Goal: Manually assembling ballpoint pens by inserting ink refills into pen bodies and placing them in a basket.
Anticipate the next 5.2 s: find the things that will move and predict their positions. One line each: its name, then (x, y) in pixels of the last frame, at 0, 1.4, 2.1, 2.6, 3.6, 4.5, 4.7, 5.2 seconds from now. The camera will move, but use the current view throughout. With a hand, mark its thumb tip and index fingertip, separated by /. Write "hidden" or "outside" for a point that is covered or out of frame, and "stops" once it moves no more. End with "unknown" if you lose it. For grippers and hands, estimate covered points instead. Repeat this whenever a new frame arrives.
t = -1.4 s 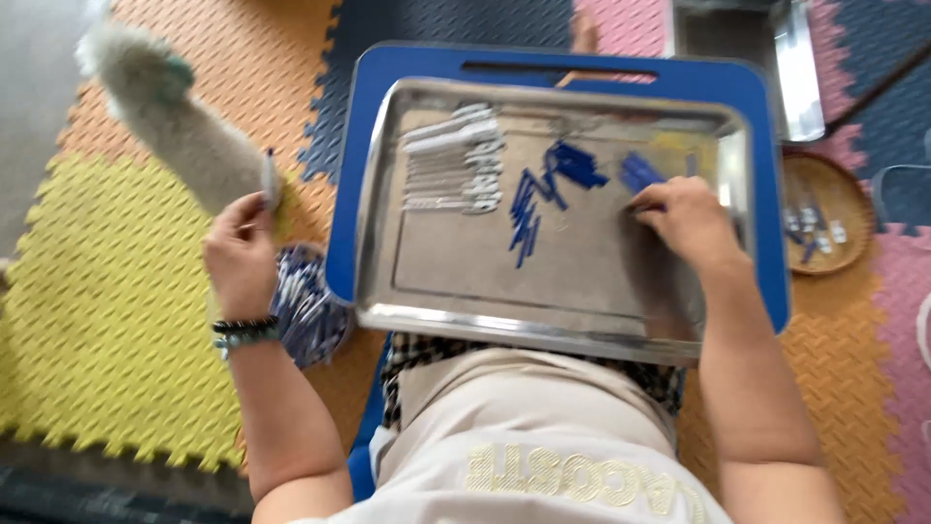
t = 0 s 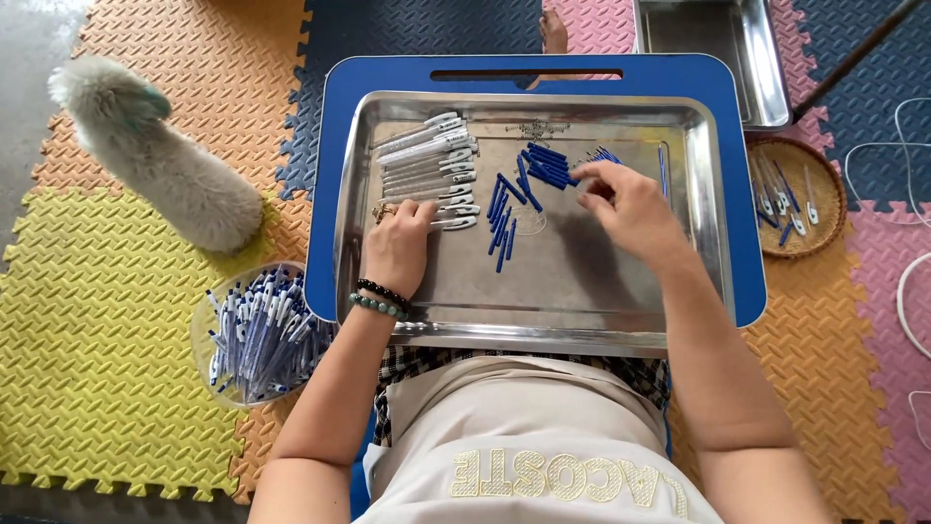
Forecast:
clear pen barrel with white clip: (439, 224) (508, 242) (509, 239) (513, 242) (500, 233) (511, 240) stops
thin blue ink refill: hidden hidden (591, 176) (545, 195) (497, 248) (506, 251) stops
short blue pen plunger: hidden hidden hidden hidden (555, 171) (535, 193) (530, 193) (529, 197)
left hand: (429, 225)/(430, 212) (504, 250)/(510, 228) (506, 247)/(511, 226) (507, 252)/(513, 230) (499, 239)/(503, 219) (505, 253)/(512, 228) stops
right hand: (578, 200)/(572, 179) (570, 187)/(564, 179) (589, 170)/(579, 168) (556, 182)/(554, 182) (550, 177)/(562, 154) (540, 174)/(550, 169) (535, 180)/(540, 178) (533, 189)/(536, 192)

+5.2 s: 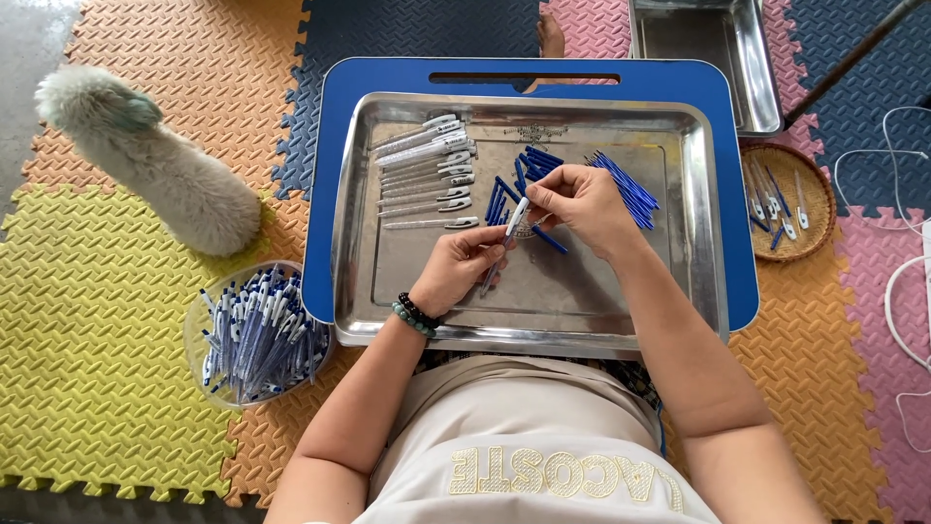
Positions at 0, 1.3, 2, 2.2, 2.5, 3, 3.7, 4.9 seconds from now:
clear pen barrel with white clip: (506, 240) (213, 301) hidden hidden hidden hidden hidden hidden
clear pen barrel with white clip: (432, 224) (432, 224) (432, 224) (432, 224) (432, 224) (432, 224) (432, 224) (513, 204)
left hand: (501, 250)/(507, 227) (225, 323)/(226, 328) (356, 331)/(341, 318) (341, 331)/(330, 306) (355, 328)/(356, 318) (347, 335)/(353, 329) (187, 338)/(192, 355) (508, 216)/(517, 195)
right hand: (531, 188)/(534, 192) (552, 227)/(548, 217) (559, 230)/(554, 217) (560, 227)/(555, 216) (554, 230)/(550, 217) (555, 232)/(549, 220) (599, 175)/(597, 165) (556, 155)/(562, 146)

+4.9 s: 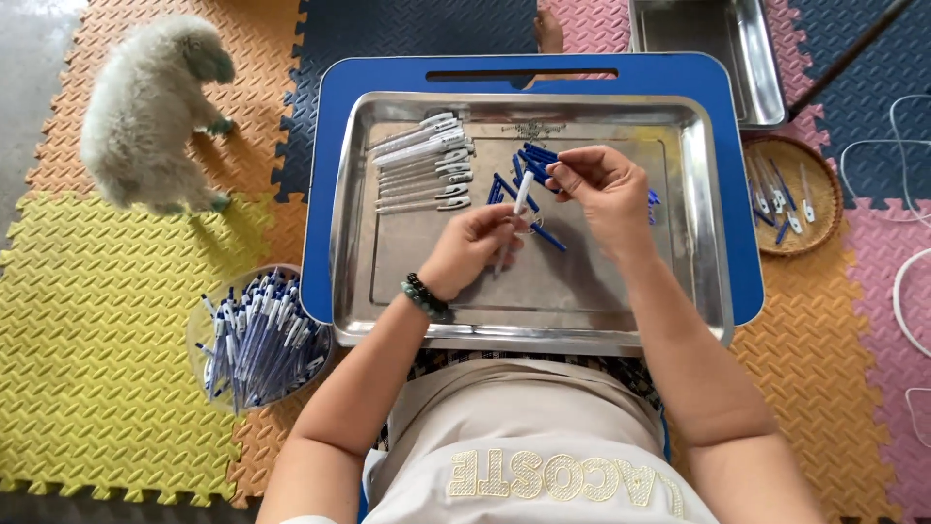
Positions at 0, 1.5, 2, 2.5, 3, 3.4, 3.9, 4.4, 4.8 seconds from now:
clear pen barrel with white clip: (514, 218) (513, 228) (510, 229) (514, 234) (516, 234) (509, 228) (513, 236) stops
thin blue ink refill: hidden (616, 180) (615, 172) (555, 188) (511, 245) (507, 242) (509, 251) stops
short blue pen plunger: (548, 237) (548, 237) (548, 237) (548, 237) (548, 237) (538, 231) (540, 172) (534, 184) (529, 190)
left hand: (509, 228)/(518, 208) (511, 236)/(520, 218) (508, 235)/(517, 215) (511, 241)/(519, 219) (512, 244)/(521, 222) (507, 237)/(515, 215) (509, 244)/(516, 220) stops
right hand: (556, 168)/(562, 158) (620, 191)/(624, 180) (609, 173)/(604, 170) (566, 180)/(564, 183) (547, 184)/(529, 167) (551, 240)/(552, 232) (543, 163)/(555, 141) (537, 167)/(542, 159) (537, 176)/(534, 176)

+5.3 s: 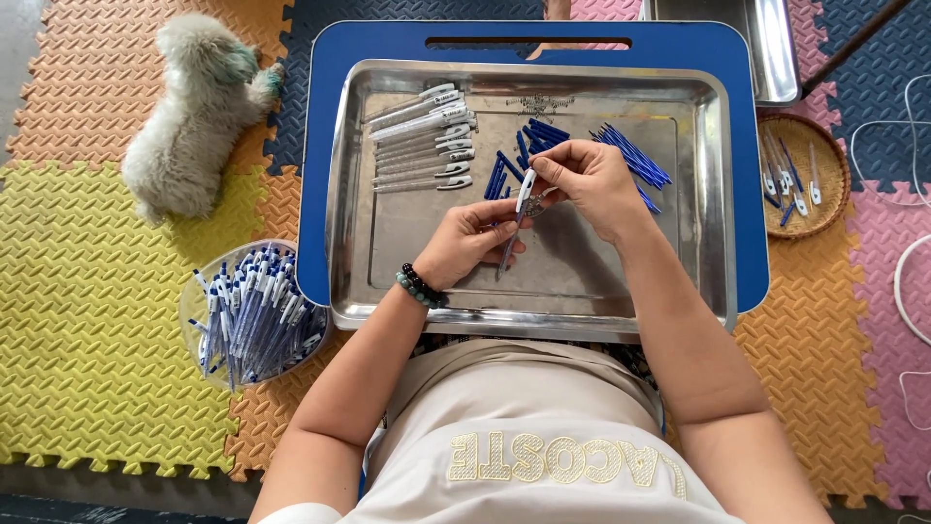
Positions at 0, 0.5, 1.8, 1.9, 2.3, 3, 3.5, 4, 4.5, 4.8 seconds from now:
clear pen barrel with white clip: (515, 221) (268, 160) hidden hidden hidden hidden hidden hidden hidden hidden
clear pen barrel with white clip: (423, 186) (423, 186) (436, 190) (434, 198) (510, 209) (502, 210) (500, 210) (504, 213) (506, 217) (496, 216)
thin blue ink refill: hidden hidden hidden hidden hidden hidden (609, 163) (550, 162) (501, 227) (493, 229)
left hand: (512, 225)/(520, 202) (273, 199)/(261, 168) (422, 197)/(422, 189) (416, 201)/(422, 194) (499, 228)/(507, 214) (495, 228)/(503, 215) (494, 229)/(500, 216) (496, 231)/(504, 216) (495, 236)/(505, 221) (490, 228)/(498, 215)
right hand: (537, 160)/(537, 161) (563, 150)/(561, 146) (552, 147)/(555, 147) (554, 149)/(555, 148) (545, 152)/(547, 154) (593, 160)/(590, 155) (616, 168)/(620, 165) (560, 158)/(561, 154) (533, 164)/(526, 169) (540, 179)/(542, 174)

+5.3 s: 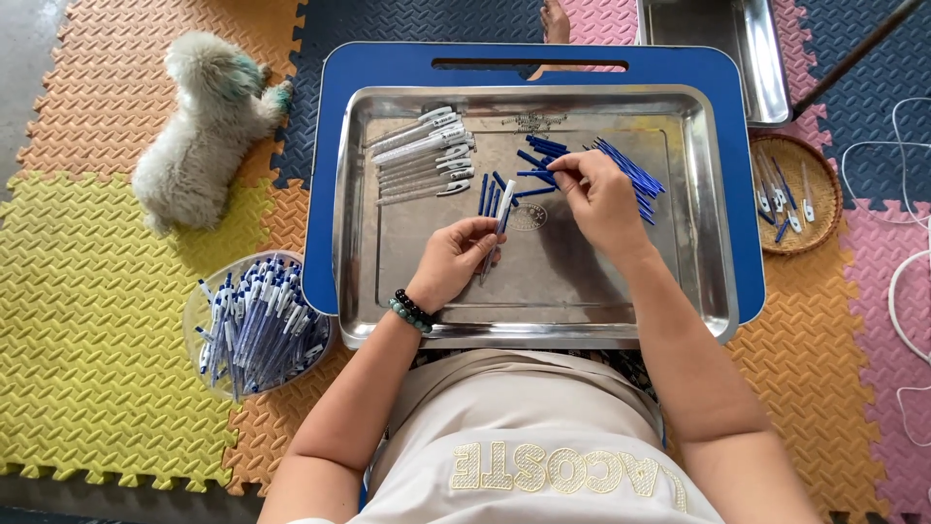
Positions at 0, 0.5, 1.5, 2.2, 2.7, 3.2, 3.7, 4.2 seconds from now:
clear pen barrel with white clip: (499, 227) (505, 227) (505, 230) (504, 230) (176, 231) (211, 303) hidden hidden
clear pen barrel with white clip: (423, 194) (423, 194) (423, 194) (423, 194) (423, 194) (423, 194) (434, 188) (510, 209)
thin blue ink refill: (496, 237) (501, 237) (500, 241) (499, 242) (177, 241) hidden hidden hidden
left hand: (493, 236)/(498, 224) (496, 243)/(503, 229) (495, 240)/(501, 225) (494, 238)/(500, 224) (172, 268)/(167, 235) (214, 319)/(216, 310) (417, 200)/(425, 188) (503, 236)/(509, 209)
right hand: (559, 174)/(553, 170) (562, 165)/(556, 166) (529, 171)/(528, 174) (527, 172)/(526, 177) (585, 161)/(580, 158) (588, 177)/(591, 170) (565, 168)/(566, 165) (550, 165)/(556, 158)

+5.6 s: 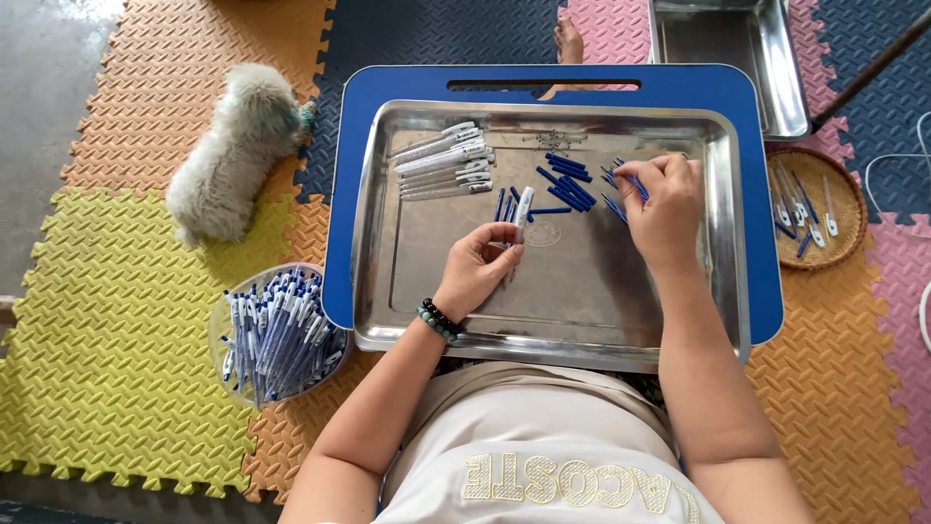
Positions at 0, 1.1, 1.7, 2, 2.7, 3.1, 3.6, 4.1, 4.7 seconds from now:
clear pen barrel with white clip: (516, 230) (535, 240) (527, 238) (517, 229) (527, 235) (535, 243) stops
thin blue ink refill: (634, 182) (594, 166) (523, 248) (514, 242) (521, 245) (527, 253) stops
short blue pen plunger: (550, 211) (550, 211) (550, 211) (550, 207) (569, 195) (570, 197) (564, 200) (557, 201) (556, 203)
left hand: (523, 250)/(519, 230) (530, 265)/(529, 244) (527, 260)/(526, 237) (522, 251)/(518, 228) (521, 259)/(522, 235) (526, 271)/(528, 246) stops
right hand: (617, 176)/(618, 175) (576, 182)/(580, 173) (574, 178)/(566, 157) (561, 210)/(565, 204) (584, 191)/(579, 190) (576, 174)/(578, 175) (567, 185)/(568, 186) (559, 198)/(558, 198) (556, 200)/(557, 203)

